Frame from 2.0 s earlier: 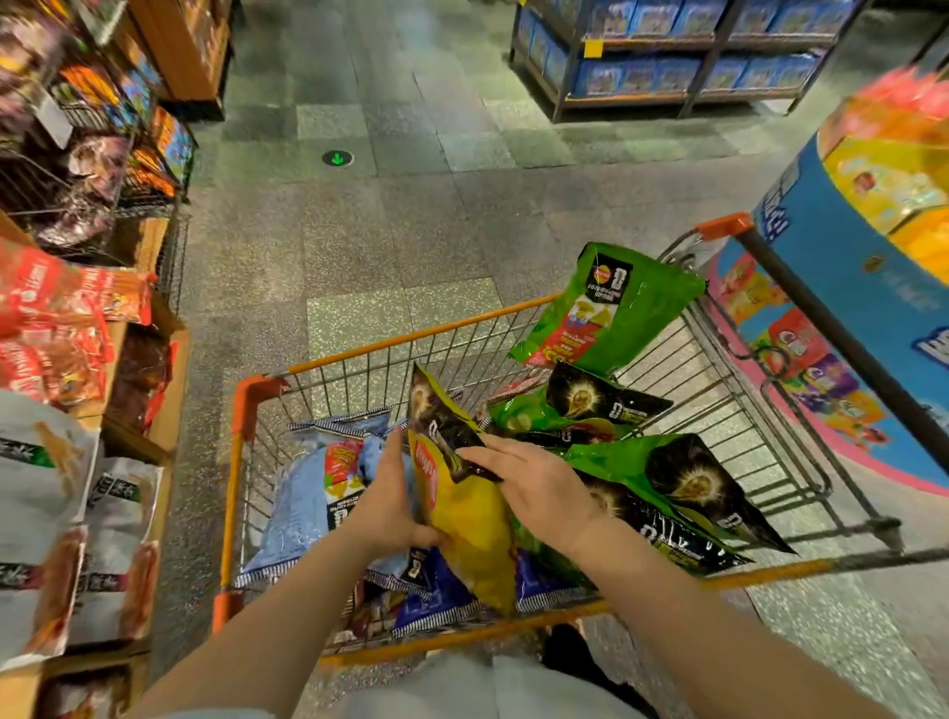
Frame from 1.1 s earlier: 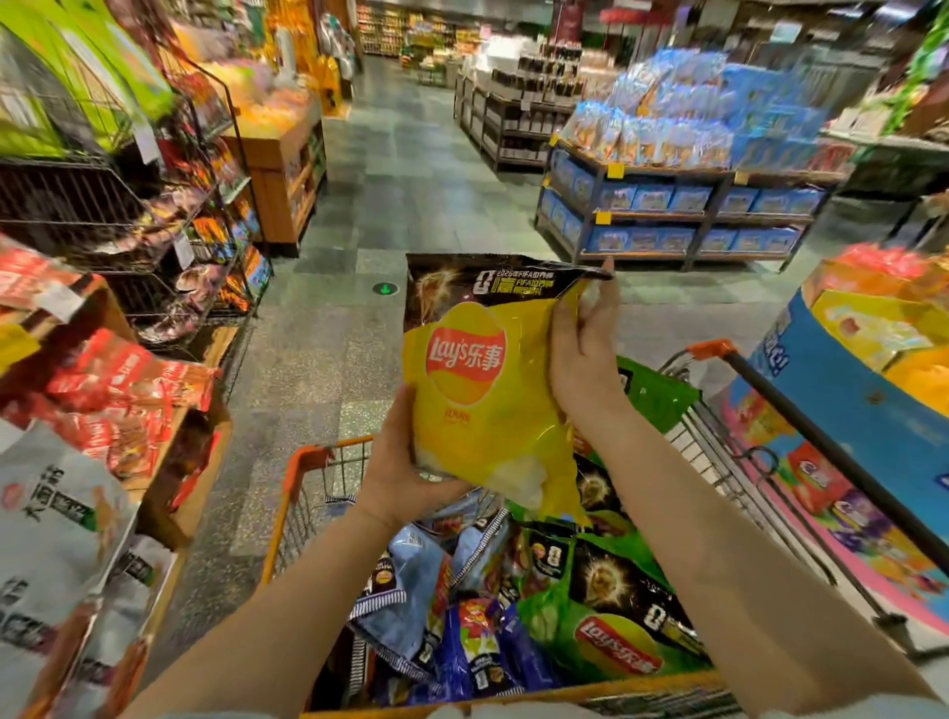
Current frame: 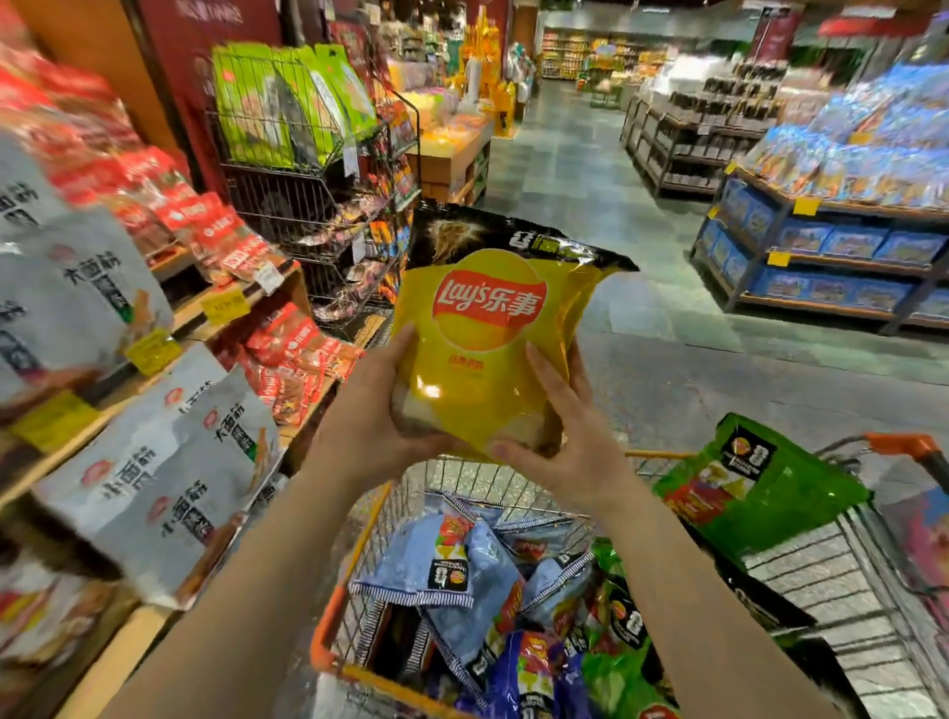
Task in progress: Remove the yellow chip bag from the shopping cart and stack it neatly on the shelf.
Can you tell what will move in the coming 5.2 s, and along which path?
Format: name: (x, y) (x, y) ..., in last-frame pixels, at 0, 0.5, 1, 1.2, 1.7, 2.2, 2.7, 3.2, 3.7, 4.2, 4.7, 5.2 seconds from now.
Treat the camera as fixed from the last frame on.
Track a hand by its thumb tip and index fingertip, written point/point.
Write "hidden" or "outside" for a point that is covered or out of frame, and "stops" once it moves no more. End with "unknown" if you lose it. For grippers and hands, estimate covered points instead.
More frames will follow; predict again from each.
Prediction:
yellow Lay's chip bag with black top: (489, 329) (387, 427) hidden hidden hidden hidden hidden hidden hidden hidden hidden hidden
left hand: (465, 444)/(408, 319) (405, 575)/(246, 431) unknown
right hand: (488, 445)/(524, 339) (437, 556)/(449, 413) unknown

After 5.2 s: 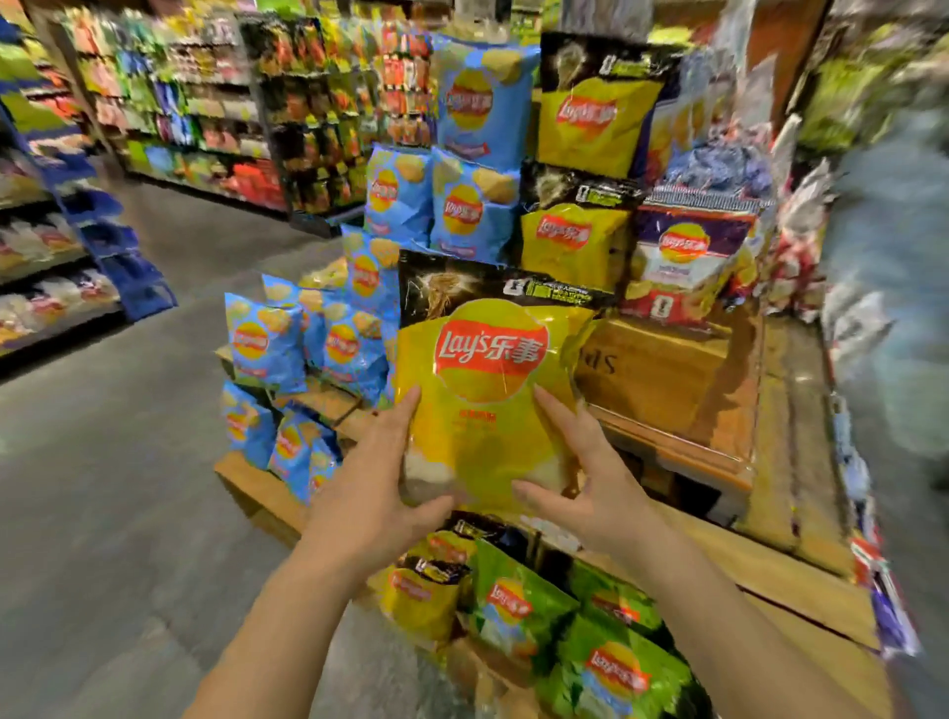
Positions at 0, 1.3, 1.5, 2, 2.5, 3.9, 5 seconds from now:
yellow Lay's chip bag with black top: (486, 381) (686, 342) (668, 345) (661, 369) stops
yellow Lay's chip bag with black top: (535, 339) (535, 339) (535, 339) (535, 339) (535, 339) (509, 411) (534, 422)
left hand: (468, 498)/(421, 381) (640, 397)/(617, 314) (634, 393)/(609, 321) (632, 402)/(615, 348) (560, 438)/(588, 434) (516, 460)/(538, 468) (497, 445)/(513, 386)
right hand: (508, 485)/(531, 383) (680, 416)/(724, 345) (665, 411)/(701, 347) (665, 420)/(688, 373) (662, 419)/(690, 391) (552, 396)/(554, 403) (523, 442)/(555, 402)

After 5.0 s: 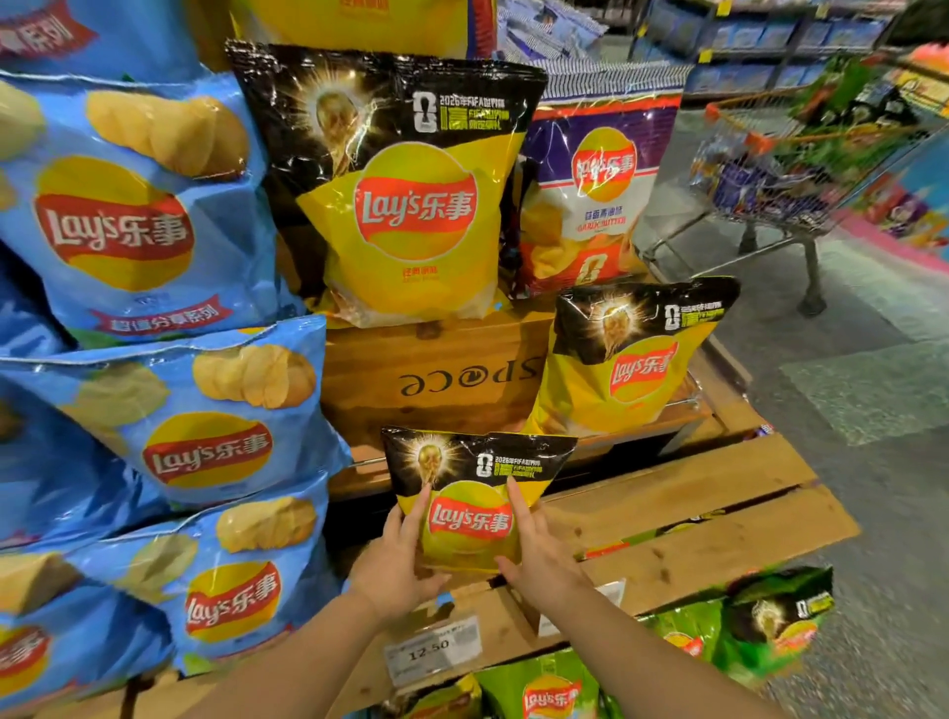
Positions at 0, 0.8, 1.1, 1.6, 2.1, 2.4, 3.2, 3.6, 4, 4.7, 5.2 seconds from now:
yellow Lay's chip bag with black top: (472, 500) (441, 413) (434, 408) (427, 420) (423, 378) (426, 378) (435, 402) (435, 408) (433, 390) (439, 383) (442, 394)
left hand: (454, 574)/(425, 482) (443, 460)/(412, 377) (432, 452)/(402, 377) (419, 505)/(397, 411) (448, 451)/(440, 377) (447, 448)/(438, 378) (418, 487)/(449, 410) (390, 486)/(417, 422) (422, 479)/(428, 393) (449, 463)/(466, 400) (422, 472)/(460, 414)
right hand: (494, 551)/(510, 473) (484, 444)/(517, 356) (476, 440)/(485, 347) (462, 476)/(485, 399) (458, 442)/(479, 367) (458, 437)/(481, 367) (471, 462)/(479, 396) (482, 489)/(491, 409) (474, 464)/(489, 398) (461, 446)/(493, 378) (458, 448)/(483, 387)

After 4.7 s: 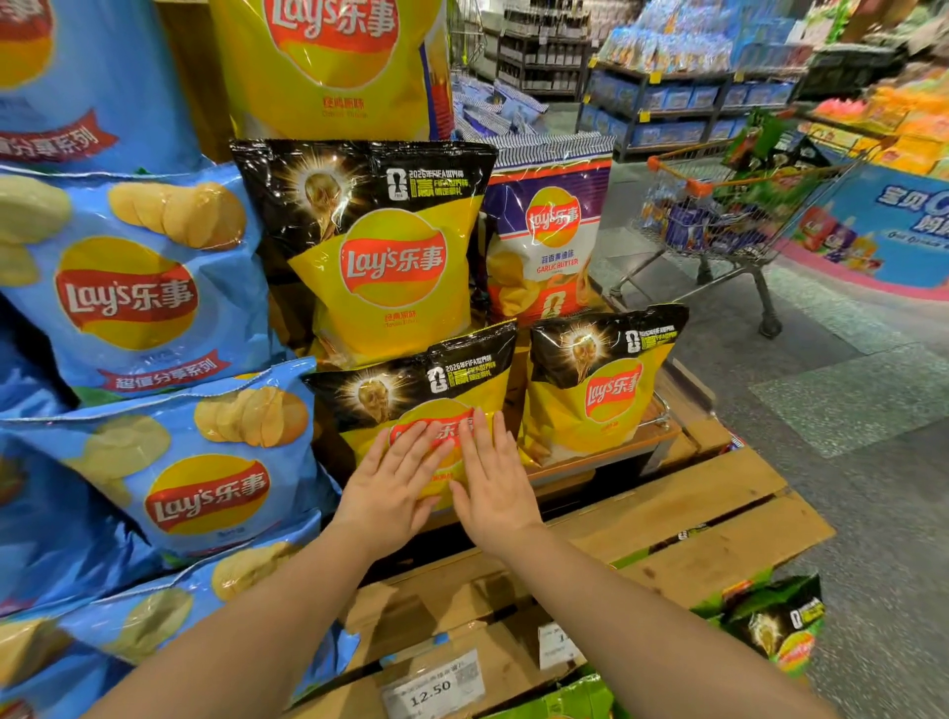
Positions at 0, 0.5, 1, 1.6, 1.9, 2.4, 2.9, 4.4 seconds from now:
yellow Lay's chip bag with black top: (598, 385) (598, 385) (598, 385) (598, 385) (598, 385) (598, 385) (598, 385) (623, 483)
yellow Lay's chip bag with black top: (423, 411) (426, 417) (434, 439) (432, 422) (434, 409) (421, 423) stops
left hand: (437, 492)/(449, 429) (412, 504)/(445, 441) (409, 523)/(421, 432) (424, 506)/(402, 439) (415, 497)/(414, 424) (412, 510)/(404, 438) (426, 536)/(418, 440) (502, 546)/(533, 468)
right hand: (448, 474)/(473, 407) (444, 473)/(463, 414) (455, 477)/(463, 420) (468, 499)/(476, 417) (464, 475)/(477, 403) (462, 484)/(466, 413) (475, 469)/(480, 398) (649, 420)/(640, 410)

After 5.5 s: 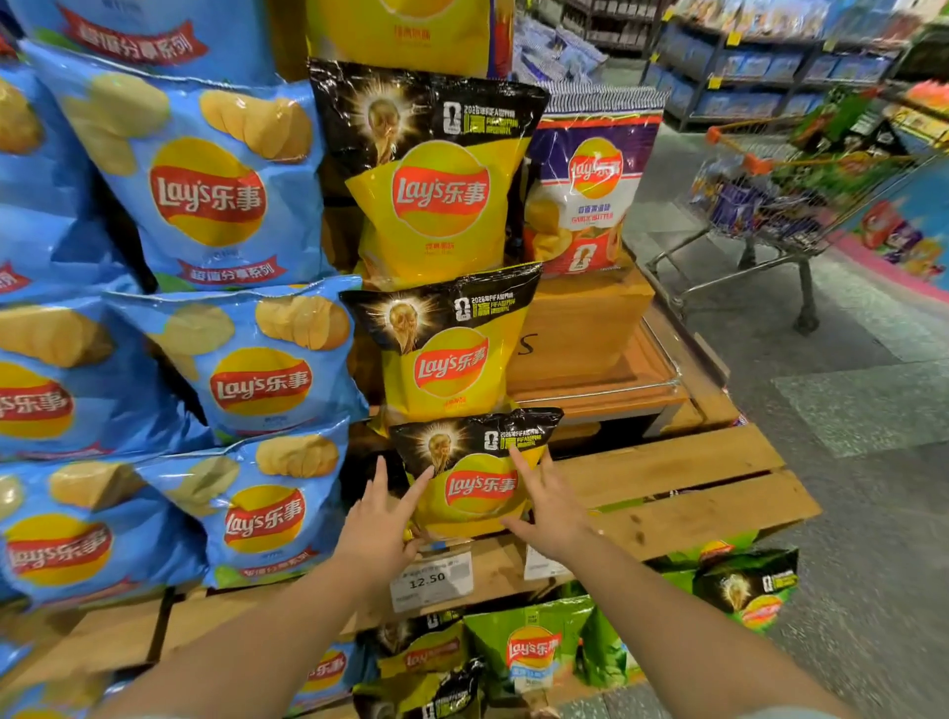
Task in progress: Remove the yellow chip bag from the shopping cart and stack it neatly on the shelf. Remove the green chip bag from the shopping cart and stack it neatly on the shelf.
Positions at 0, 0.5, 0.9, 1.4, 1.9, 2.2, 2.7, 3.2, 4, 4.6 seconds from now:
yellow Lay's chip bag with black top: (474, 474) (450, 480) (445, 483) (442, 472) (422, 472) (422, 472) (422, 472) (422, 472) hidden hidden
left hand: (423, 528)/(423, 460) (434, 532)/(428, 457) (416, 574)/(415, 474) (420, 533)/(412, 456) (479, 465)/(475, 394) (571, 435)/(553, 349) outside outside outside outside
right hand: (495, 512)/(511, 441) (463, 516)/(483, 433) (473, 532)/(485, 451) (473, 499)/(478, 440) (506, 434)/(525, 388) (577, 414)/(590, 362) outside outside outside outside

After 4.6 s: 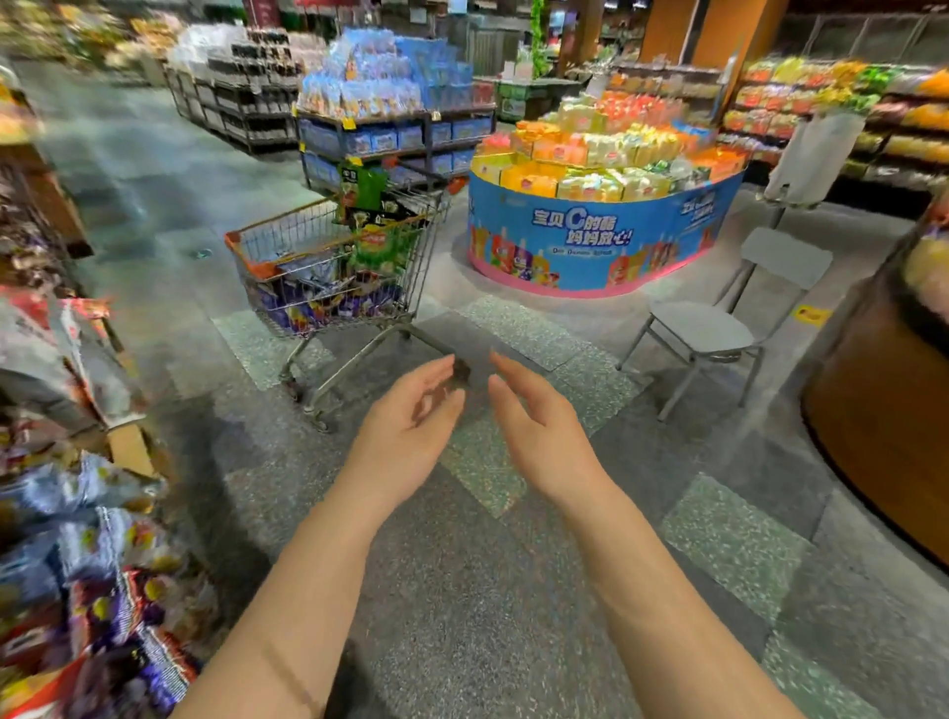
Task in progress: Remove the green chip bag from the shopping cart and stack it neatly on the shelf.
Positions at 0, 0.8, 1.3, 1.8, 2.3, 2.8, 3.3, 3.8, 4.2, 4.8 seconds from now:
green Lay's chip bag: (363, 190) (363, 190) (363, 190) (363, 190) (363, 190) (363, 190) (358, 188) (352, 165) (362, 177) (368, 191)
left hand: (459, 393)/(460, 352) (377, 251)/(366, 230) (393, 199)/(385, 183) (358, 185)/(344, 163) (346, 188)/(342, 167) (340, 203)/(344, 175) (353, 198)/(334, 177) (351, 178)/(341, 149) (377, 188)/(376, 173) (342, 215)/(339, 194)
right hand: (485, 377)/(484, 346) (407, 255)/(409, 238) (410, 195)/(411, 181) (372, 184)/(372, 170) (365, 180)/(366, 165) (367, 207)/(365, 183) (357, 202)/(362, 178) (351, 182)/(356, 154) (378, 180)/(384, 169) (351, 200)/(367, 177)

